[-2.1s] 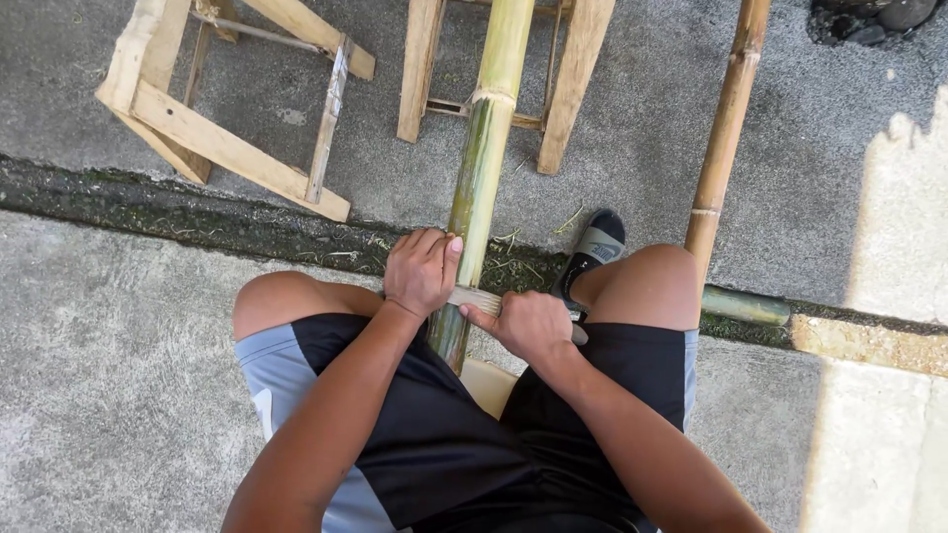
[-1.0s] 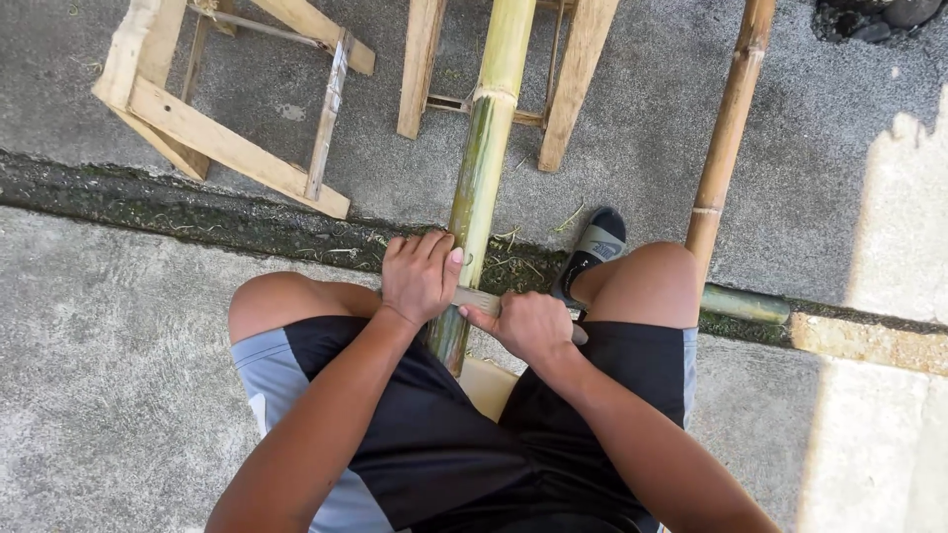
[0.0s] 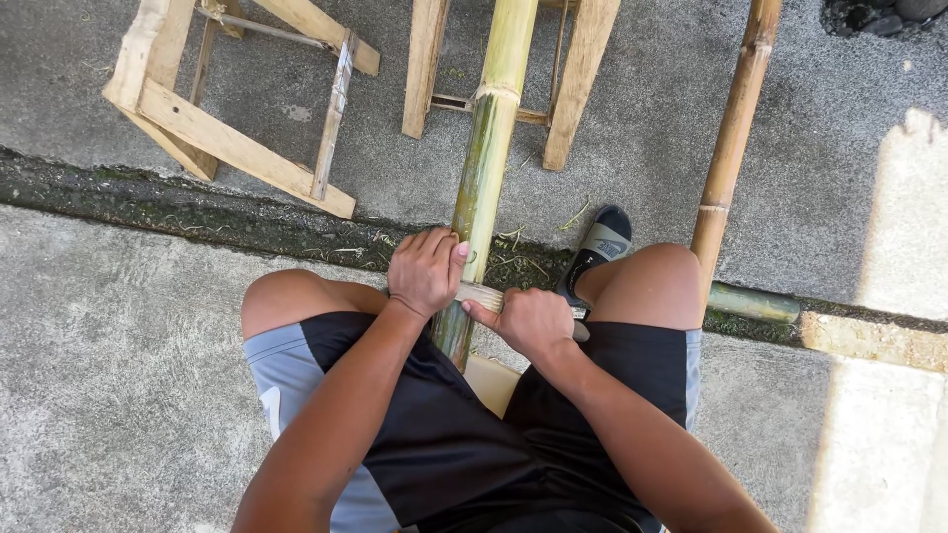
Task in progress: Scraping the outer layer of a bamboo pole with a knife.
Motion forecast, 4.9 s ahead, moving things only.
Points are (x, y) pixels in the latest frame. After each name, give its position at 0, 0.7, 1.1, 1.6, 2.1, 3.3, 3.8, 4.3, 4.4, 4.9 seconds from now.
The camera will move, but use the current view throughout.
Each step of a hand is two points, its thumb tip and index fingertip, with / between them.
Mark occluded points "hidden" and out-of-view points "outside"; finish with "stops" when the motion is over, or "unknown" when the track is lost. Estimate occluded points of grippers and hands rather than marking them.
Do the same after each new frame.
knife with dark handle: (490, 299) (491, 298) (496, 289) (495, 283) (495, 282) (497, 254) (491, 277) (491, 274) (494, 261) (497, 246)
left hand: (464, 243)/(455, 245) (464, 240)/(455, 246) (460, 228)/(453, 242) (458, 225)/(452, 236) (461, 218)/(456, 217) (454, 210)/(451, 210) (447, 223)/(446, 209) (446, 219)/(444, 207) (448, 210)/(447, 199) (453, 189)/(450, 209)
right hand: (466, 309)/(517, 318) (466, 307)/(516, 315) (470, 297)/(521, 307) (467, 295)/(522, 306) (468, 291)/(523, 301) (467, 270)/(521, 279) (462, 287)/(518, 297) (462, 283)/(520, 294) (464, 275)/(522, 286) (468, 257)/(525, 270)

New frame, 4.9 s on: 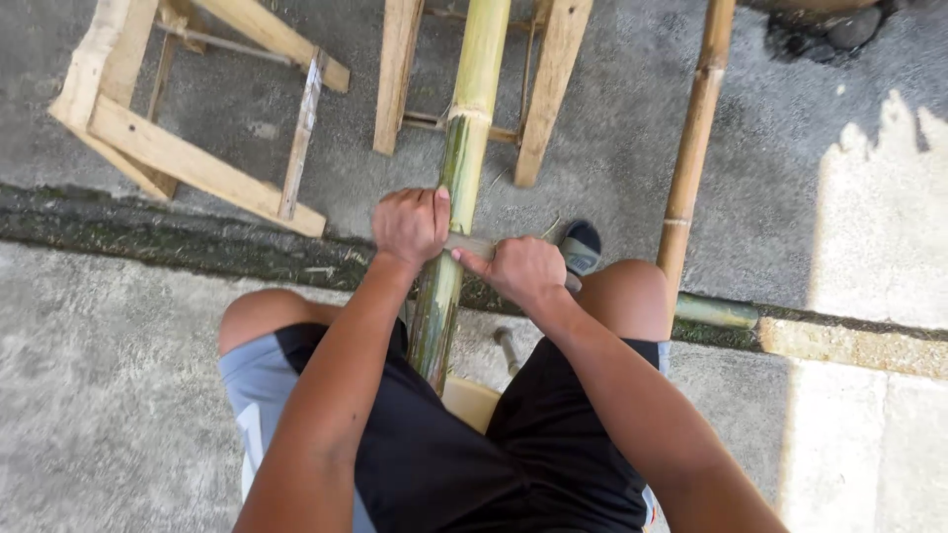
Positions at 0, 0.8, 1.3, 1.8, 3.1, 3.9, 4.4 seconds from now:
knife with dark handle: (481, 249) (491, 149) (484, 229) (483, 194) (485, 192) (487, 151) (483, 150)
left hand: (437, 192)/(433, 212) (451, 84)/(439, 114) (441, 172)/(431, 167) (451, 141)/(431, 133) (456, 131)/(432, 121) (457, 91)/(433, 92) (464, 78)/(443, 57)
right hand: (454, 259)/(508, 272) (461, 153)/(519, 178) (457, 237)/(513, 248) (456, 209)/(511, 228) (457, 199)/(513, 219) (456, 157)/(511, 182) (453, 154)/(504, 185)

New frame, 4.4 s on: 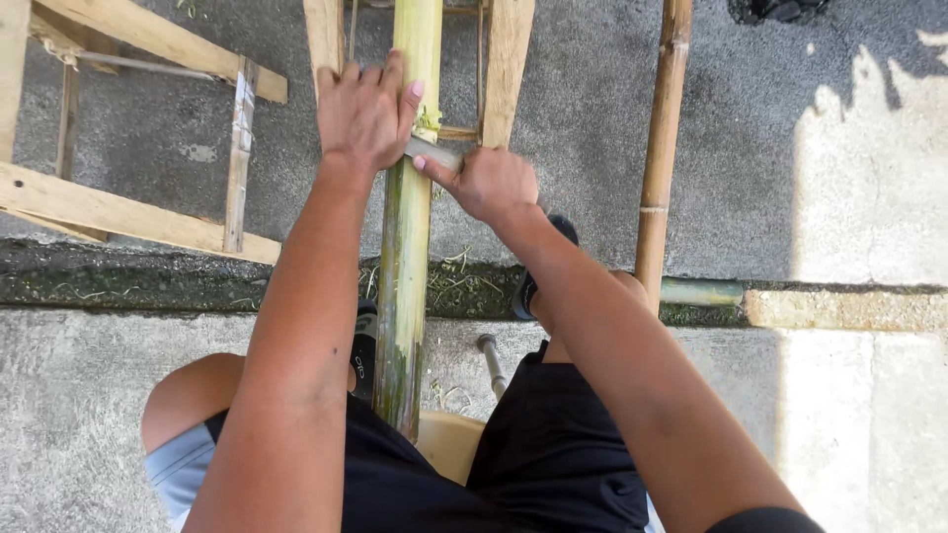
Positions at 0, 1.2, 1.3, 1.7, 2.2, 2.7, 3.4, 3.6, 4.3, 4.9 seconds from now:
knife with dark handle: (447, 158) (450, 145) (448, 150) (526, 162) (445, 137) (427, 154) (427, 147) (433, 131) (410, 239) (427, 389)
left hand: (414, 82)/(388, 57) (425, 59)/(408, 75) (428, 61)/(409, 67) (424, 172)/(387, 125) (418, 138)/(371, 105) (439, 91)/(395, 109) (452, 78)/(389, 111) (468, 74)/(393, 110) (405, 399)/(396, 393) (365, 340)/(363, 336)
right hand: (415, 168)/(475, 192) (429, 160)/(481, 189) (431, 162)/(475, 198) (524, 147)/(511, 197) (437, 168)/(459, 201) (421, 165)/(439, 197) (425, 159)/(431, 200) (428, 151)/(429, 193) (417, 280)/(458, 298) (409, 418)/(471, 400)

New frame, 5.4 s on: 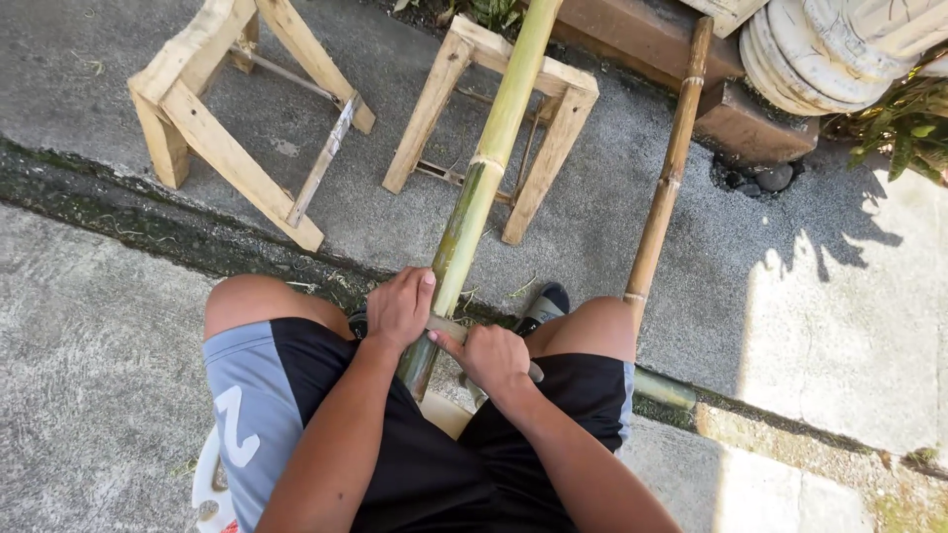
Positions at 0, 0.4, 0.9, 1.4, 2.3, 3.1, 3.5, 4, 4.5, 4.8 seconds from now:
knife with dark handle: (456, 332) (460, 326) (462, 324) (462, 322) (464, 316) (461, 301) (465, 292) (465, 283) (470, 271) (476, 240)
left hand: (429, 274)/(430, 274) (434, 268)/(432, 277) (433, 264)/(429, 282) (435, 262)/(430, 280) (438, 258)/(432, 277) (432, 243)/(426, 266) (440, 227)/(431, 252) (441, 223)/(432, 251) (446, 206)/(438, 239) (454, 180)/(443, 209)
right hand: (432, 338)/(479, 353) (434, 333)/(478, 351) (435, 327)/(479, 350) (436, 327)/(478, 349) (438, 321)/(483, 343) (439, 300)/(483, 315) (441, 289)/(484, 306) (442, 286)/(485, 307) (448, 268)/(490, 287) (453, 237)/(491, 263)

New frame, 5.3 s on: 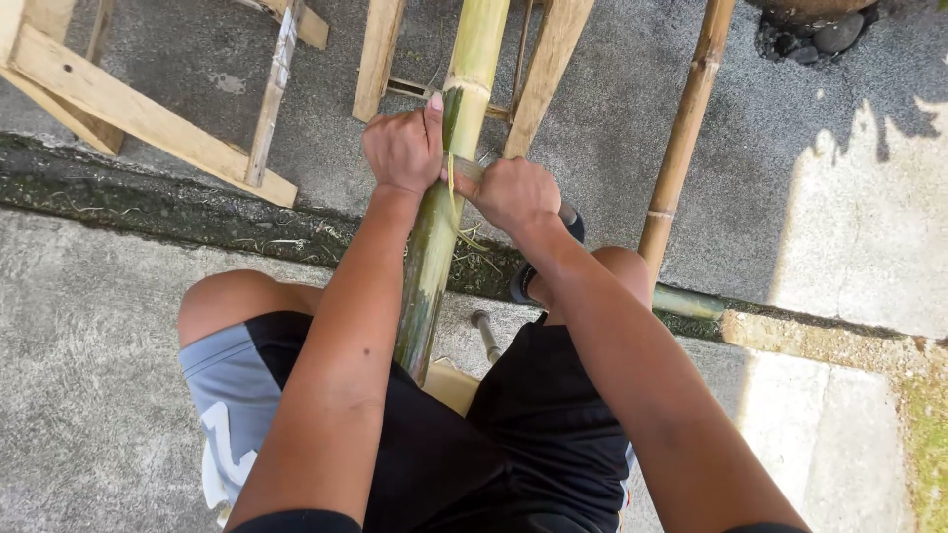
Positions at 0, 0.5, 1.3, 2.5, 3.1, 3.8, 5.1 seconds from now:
knife with dark handle: (474, 173) (473, 129) (476, 112) (539, 184) (541, 174) (482, 149) (481, 152)
left hand: (434, 96)/(429, 133) (435, 53)/(432, 80) (436, 35)/(431, 77) (458, 125)/(452, 117) (482, 149)/(486, 152) (407, 61)/(425, 111) (438, 37)/(447, 106)
right hand: (445, 177)/(500, 195) (447, 135)/(501, 158) (443, 125)/(501, 147) (546, 173)/(519, 215) (558, 166)/(521, 209) (467, 150)/(513, 184) (474, 149)/(501, 195)

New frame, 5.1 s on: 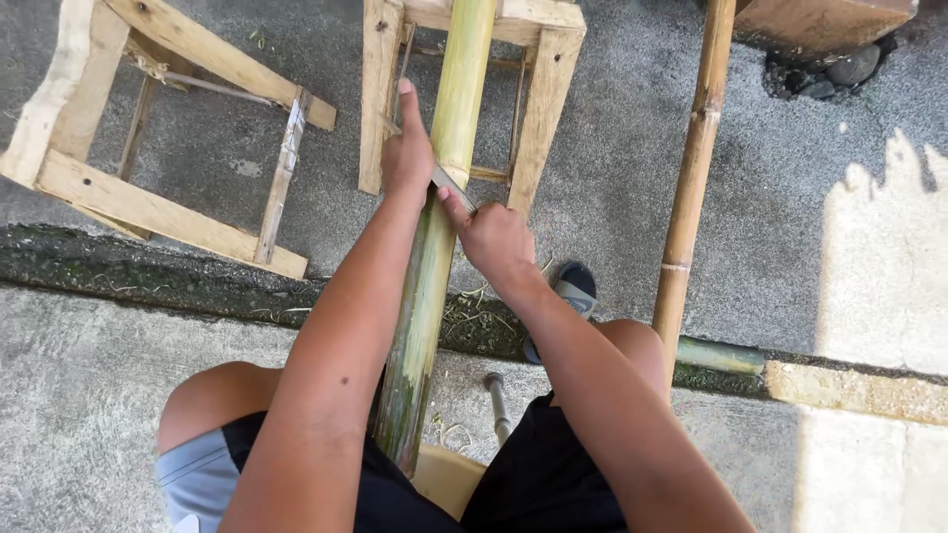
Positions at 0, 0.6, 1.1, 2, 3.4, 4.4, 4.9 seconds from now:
knife with dark handle: (455, 192) (466, 185) (470, 197) (567, 180) (430, 429) stops
left hand: (401, 89)/(425, 148) (405, 90)/(426, 149) (392, 118)/(426, 151) (478, 271)/(469, 252) (364, 381)/(409, 387) (351, 380)/(404, 405) (354, 378)/(404, 401)
right hand: (441, 193)/(478, 233) (443, 195)/(486, 233) (448, 202)/(499, 233) (552, 167)/(555, 199) (415, 479)/(469, 454) (410, 461)/(467, 449) (411, 458)/(469, 452)

